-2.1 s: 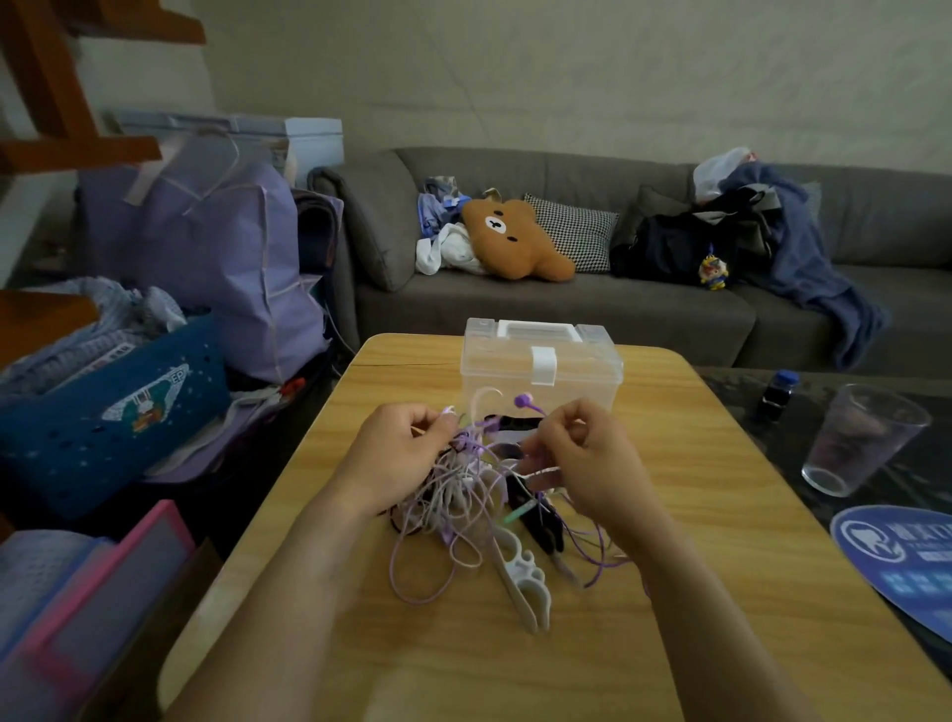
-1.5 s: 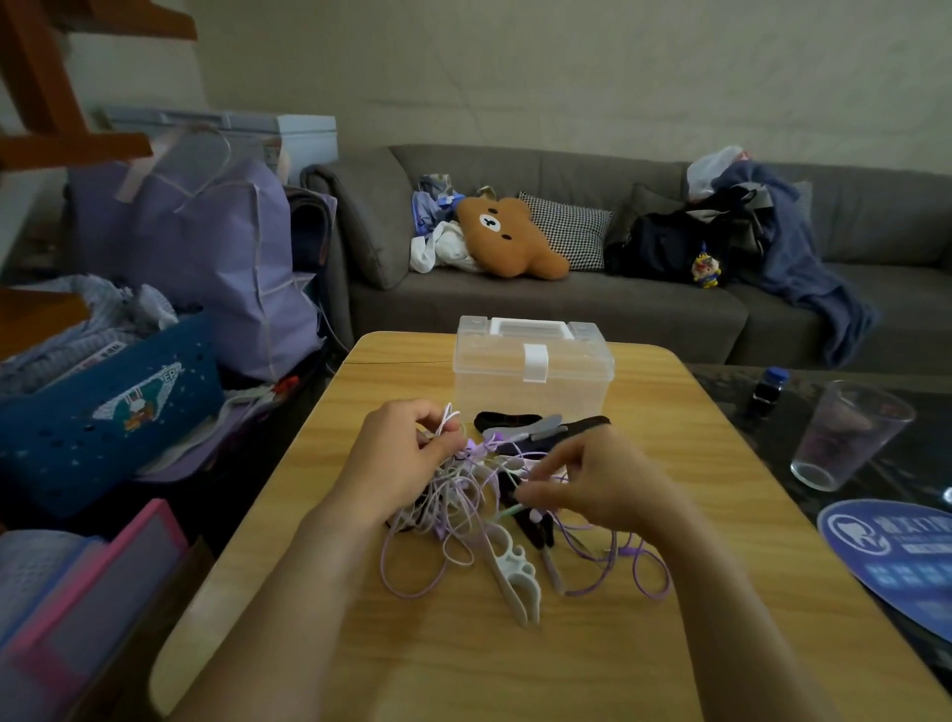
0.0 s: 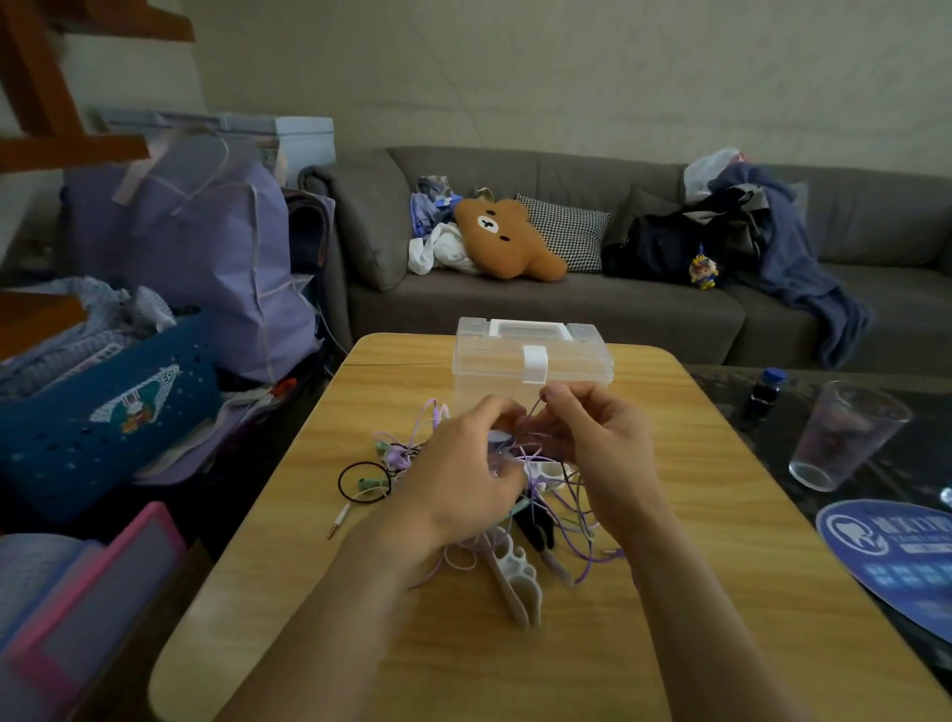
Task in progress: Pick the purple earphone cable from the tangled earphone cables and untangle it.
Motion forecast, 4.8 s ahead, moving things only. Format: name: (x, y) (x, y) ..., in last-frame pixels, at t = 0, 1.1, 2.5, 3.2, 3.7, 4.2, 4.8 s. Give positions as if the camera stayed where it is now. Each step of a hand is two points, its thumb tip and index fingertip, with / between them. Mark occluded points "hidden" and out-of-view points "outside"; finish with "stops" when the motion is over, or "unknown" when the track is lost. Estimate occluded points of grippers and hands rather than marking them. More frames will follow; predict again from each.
purple earphone cable: (553, 476) (542, 487) (522, 485) (527, 490) (566, 476) (617, 508) (676, 519)
tangled bunch of earphone cables: (439, 479) (453, 493) (451, 504) (453, 505) (446, 497) (389, 465) (361, 460)
left hand: (511, 457)/(523, 407) (524, 451)/(503, 435) (494, 452)/(486, 449) (511, 465)/(501, 453) (481, 443)/(485, 433) (385, 417)/(335, 355) (489, 503)/(485, 447)
right hand: (551, 387)/(538, 402) (547, 410)/(542, 426) (506, 456)/(494, 451) (518, 455)/(515, 463) (570, 410)/(557, 410) (672, 444)/(674, 445) (543, 518)/(553, 491)

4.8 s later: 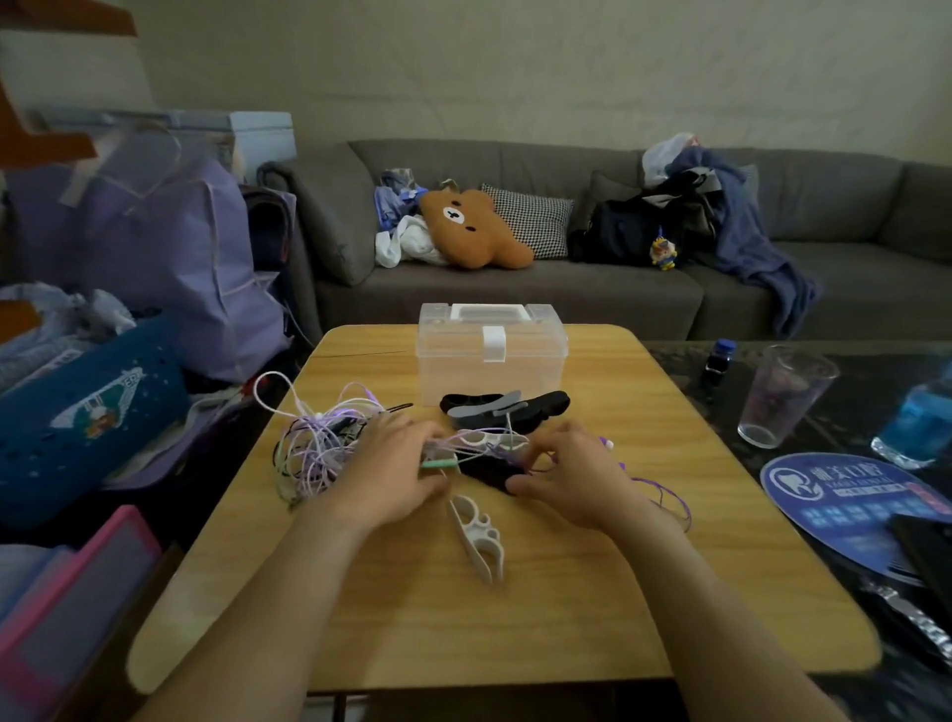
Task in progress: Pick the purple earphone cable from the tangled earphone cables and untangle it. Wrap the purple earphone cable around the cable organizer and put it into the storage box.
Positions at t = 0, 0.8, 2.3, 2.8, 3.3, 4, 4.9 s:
purple earphone cable: (625, 476) (629, 472) (520, 434) (570, 403) (529, 473) (538, 485) (557, 492)
tangled bunch of earphone cables: (327, 444) (285, 452) (285, 437) stops
left hand: (453, 476)/(448, 424) (365, 382)/(361, 387) (473, 435)/(487, 435) (410, 403)/(401, 437) (467, 376)/(460, 387) (475, 403)/(483, 415) (438, 383)/(457, 390)
right hand: (505, 485)/(514, 461) (656, 355)/(657, 361) (539, 365)/(539, 370) (652, 381)/(665, 372) (489, 401)/(487, 413) (549, 374)/(561, 330) (519, 435)/(529, 458)

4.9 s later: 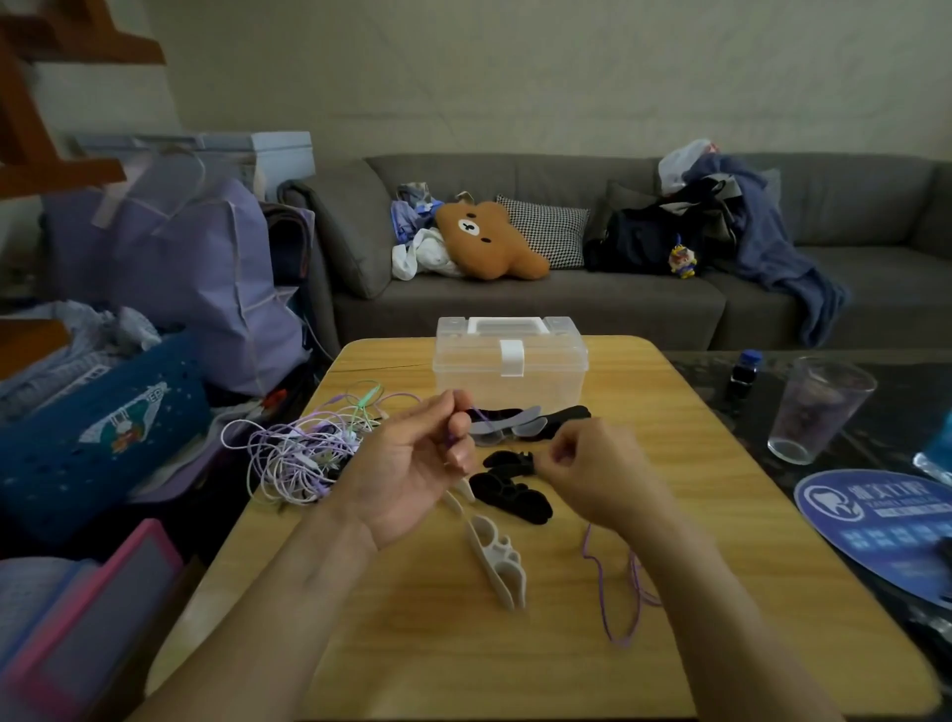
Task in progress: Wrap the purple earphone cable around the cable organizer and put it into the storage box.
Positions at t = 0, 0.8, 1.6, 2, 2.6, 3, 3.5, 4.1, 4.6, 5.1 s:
purple earphone cable: (580, 514) (532, 524) (528, 531) (531, 530) (503, 504) (515, 514) (528, 507) (593, 498) (580, 483) (562, 519)
left hand: (457, 400)/(476, 408) (500, 457)/(512, 480) (508, 485)/(517, 490) (476, 419)/(488, 442) (440, 393)/(457, 377) (463, 433)/(488, 428) (493, 447)/(509, 449) (438, 432)/(454, 428) (517, 516)/(522, 513) (452, 405)/(470, 390)
right hand: (539, 452)/(550, 476) (505, 434)/(512, 440) (528, 400)/(524, 421) (508, 414)/(511, 450) (465, 463)/(471, 500) (453, 473)/(459, 490) (493, 467)/(507, 455) (555, 405)/(561, 426) (618, 361)/(609, 372) (515, 450)/(521, 475)

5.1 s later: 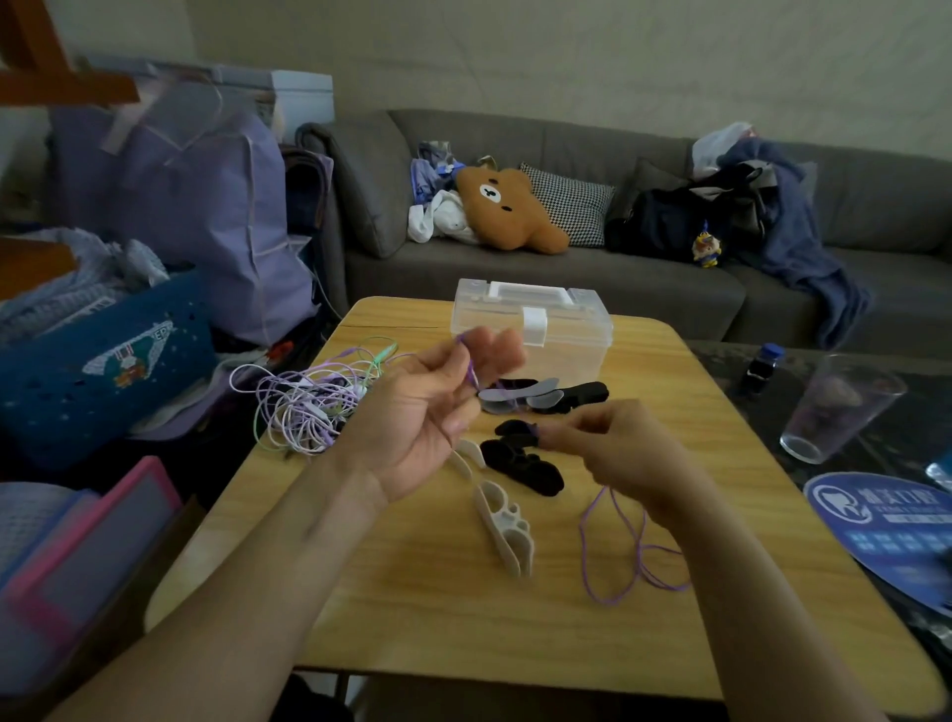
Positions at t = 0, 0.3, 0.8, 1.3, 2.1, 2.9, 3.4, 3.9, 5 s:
purple earphone cable: (580, 491) (548, 466) (516, 400) (537, 434) (542, 451) (514, 421) (485, 396) (538, 460) (506, 415)
left hand: (476, 364)/(497, 349) (507, 421)/(526, 430) (486, 358)/(524, 366) (524, 389)/(541, 436) (521, 458)/(536, 461) (487, 369)/(498, 447) (463, 342)/(498, 349) (533, 426)/(501, 475) (520, 422)/(518, 427)
right hand: (534, 418)/(538, 443) (504, 440)/(495, 470) (539, 399)/(530, 433) (502, 449)/(486, 462) (546, 406)/(536, 420) (567, 364)/(545, 400) (490, 451)/(475, 462) (548, 442)/(557, 470) (540, 425)/(543, 431)

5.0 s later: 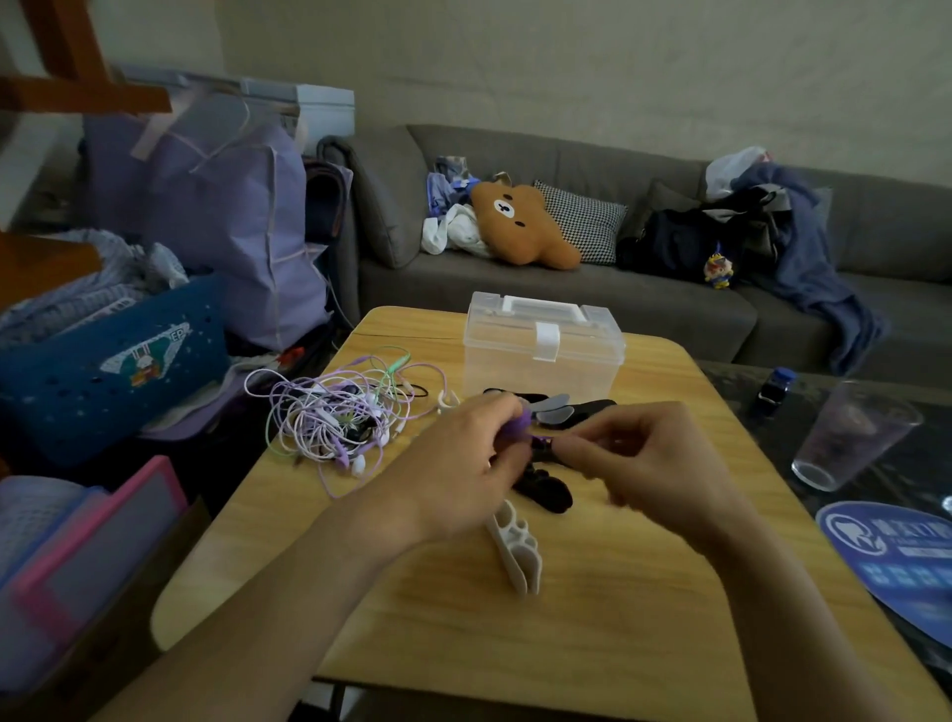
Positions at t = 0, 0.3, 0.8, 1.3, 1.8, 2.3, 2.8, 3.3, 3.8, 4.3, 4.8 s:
purple earphone cable: (518, 429) (499, 398) (478, 392) (483, 373) (583, 404) (484, 384) (507, 439) (478, 411) (488, 433) (501, 481) (486, 458)
left hand: (532, 437)/(529, 442) (505, 411)/(505, 397) (507, 409)/(503, 400) (490, 372)/(472, 372) (504, 408)/(498, 445) (507, 383)/(506, 356) (542, 436)/(518, 466) (478, 368)/(478, 428) (476, 415)/(462, 457) (485, 446)/(472, 474) (497, 396)/(479, 467)
right hand: (552, 441)/(555, 447) (613, 409)/(607, 458) (620, 412)/(601, 424) (575, 412)/(562, 425) (678, 381)/(660, 371) (512, 466)/(504, 478) (544, 429)/(539, 423) (502, 419)/(488, 399) (478, 439)/(468, 426) (472, 484)/(487, 469) (469, 480)/(487, 457)

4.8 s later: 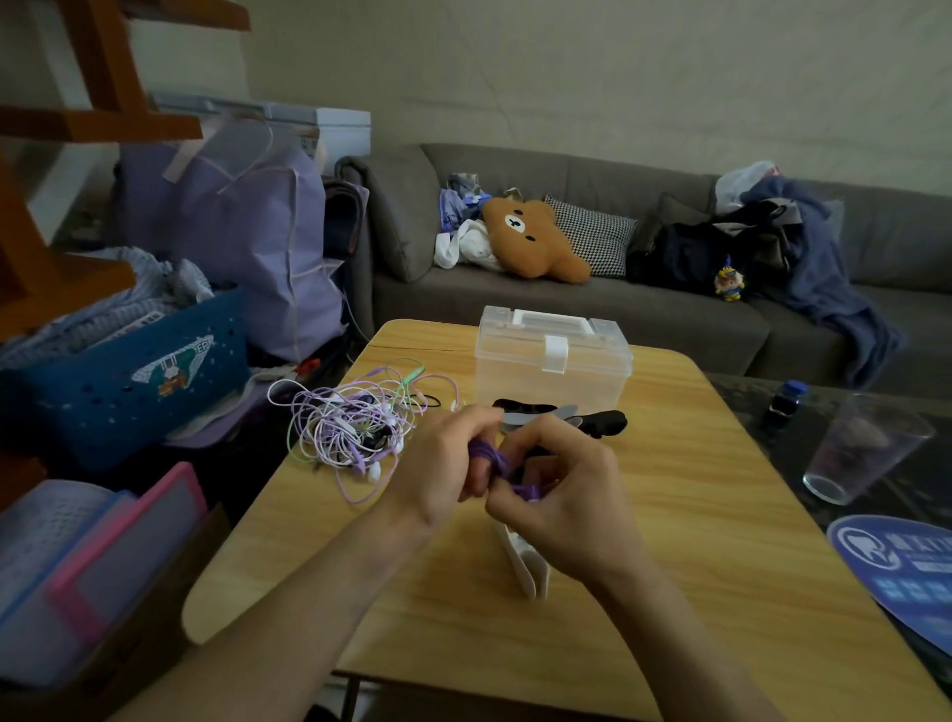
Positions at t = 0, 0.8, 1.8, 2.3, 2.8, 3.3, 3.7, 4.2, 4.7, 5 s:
purple earphone cable: (497, 464) (497, 458) (576, 445) (602, 449) (612, 436) (586, 417) (561, 425) (575, 434) (568, 449) (570, 460)
grey cable organizer clip: (541, 418) (541, 418) (541, 418) (541, 418) (564, 419) (521, 407) (508, 396) (518, 408) (518, 430) (524, 431)
left hand: (507, 405)/(490, 472) (495, 430)/(499, 460) (517, 499)/(554, 471) (495, 431)/(526, 394) (550, 417)/(551, 401) (517, 423)/(507, 382) (515, 424)/(518, 380) (521, 439)/(529, 392) (512, 458)/(541, 407) (533, 455)/(545, 418)
right hand: (481, 485)/(498, 463) (494, 474)/(499, 468) (585, 452)/(563, 455) (605, 445)/(591, 457) (612, 436)/(595, 439) (587, 409)/(578, 419) (555, 419)/(547, 428) (568, 422)/(543, 423) (563, 439)/(544, 452) (569, 442)/(545, 453)

